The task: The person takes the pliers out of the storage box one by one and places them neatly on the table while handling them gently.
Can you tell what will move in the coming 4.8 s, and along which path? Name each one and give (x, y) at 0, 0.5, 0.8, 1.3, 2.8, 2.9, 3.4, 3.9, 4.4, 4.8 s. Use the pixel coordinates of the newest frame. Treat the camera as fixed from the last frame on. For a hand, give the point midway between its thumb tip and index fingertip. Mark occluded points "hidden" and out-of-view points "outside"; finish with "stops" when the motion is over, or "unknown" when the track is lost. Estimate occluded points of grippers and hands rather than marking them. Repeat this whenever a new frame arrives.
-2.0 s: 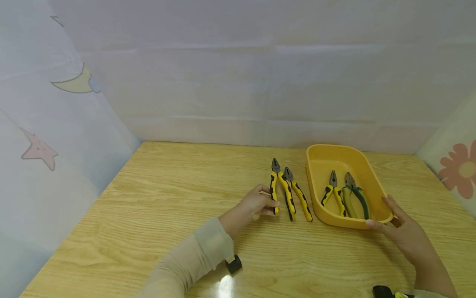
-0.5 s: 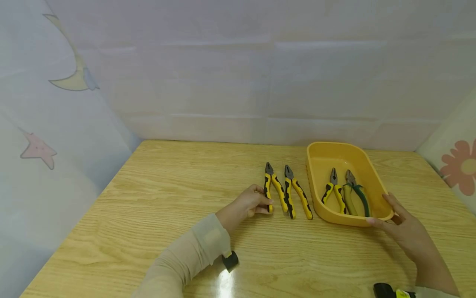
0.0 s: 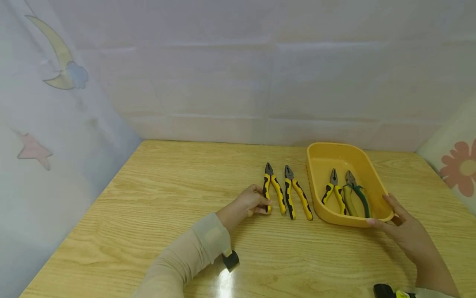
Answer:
left hand: (275, 197) (274, 199) (275, 201) (273, 204) (294, 192) (298, 191) (311, 190) (326, 190) (337, 193) (344, 196)

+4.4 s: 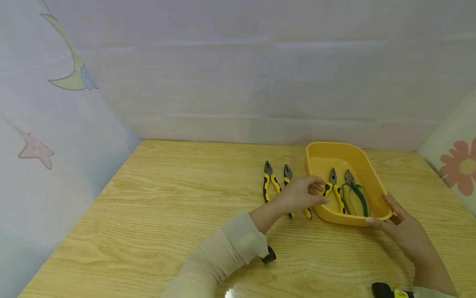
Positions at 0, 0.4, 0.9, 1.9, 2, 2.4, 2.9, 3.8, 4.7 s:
left hand: (335, 193) (342, 196) (348, 198) (356, 198) (357, 199) (358, 199) (357, 196) (356, 194) (348, 204)

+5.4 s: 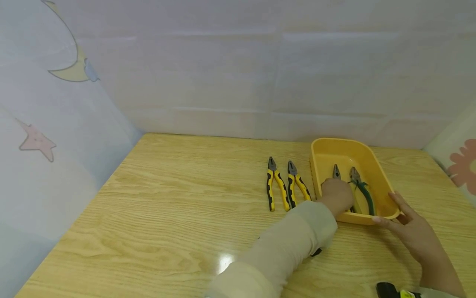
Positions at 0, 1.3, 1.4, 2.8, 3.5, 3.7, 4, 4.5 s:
yellow and black needle-nose pliers: (337, 175) (347, 180) (347, 179) (354, 173) (346, 173) (342, 173) (336, 174) (329, 174)
left hand: (350, 202) (349, 198) (351, 198) (354, 184) (348, 187) (345, 186) (341, 187) (333, 187)

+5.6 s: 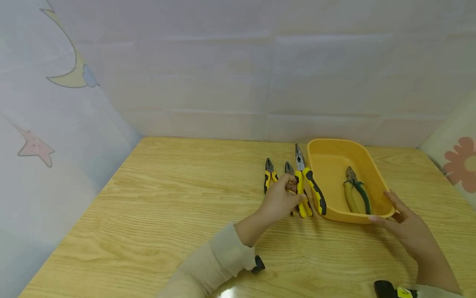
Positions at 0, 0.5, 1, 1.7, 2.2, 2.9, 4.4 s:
yellow and black needle-nose pliers: (303, 176) (295, 178) (285, 179) (278, 180) (271, 180) (264, 180) (253, 180)
left hand: (309, 191) (300, 191) (291, 193) (283, 194) (276, 194) (267, 192) (255, 192)

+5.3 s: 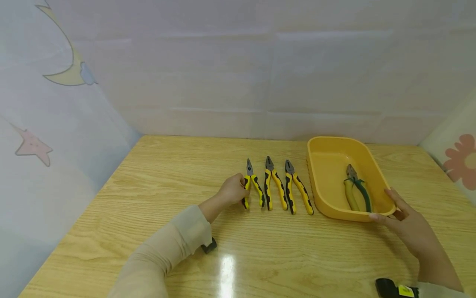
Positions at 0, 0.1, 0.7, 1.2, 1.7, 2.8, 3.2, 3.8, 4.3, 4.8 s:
left hand: (251, 191) (251, 191) (251, 192) (252, 192) (253, 190) (252, 188) (253, 187) (256, 183) (271, 186) (288, 188)

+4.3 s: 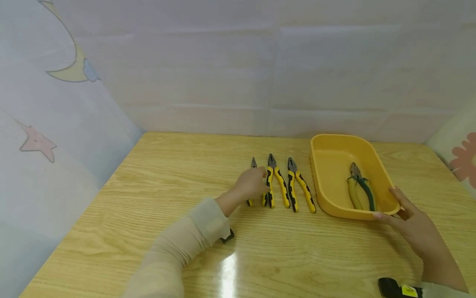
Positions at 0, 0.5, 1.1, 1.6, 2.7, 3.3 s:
left hand: (273, 184) (291, 186) (318, 189) (334, 187) (363, 191) (368, 190)

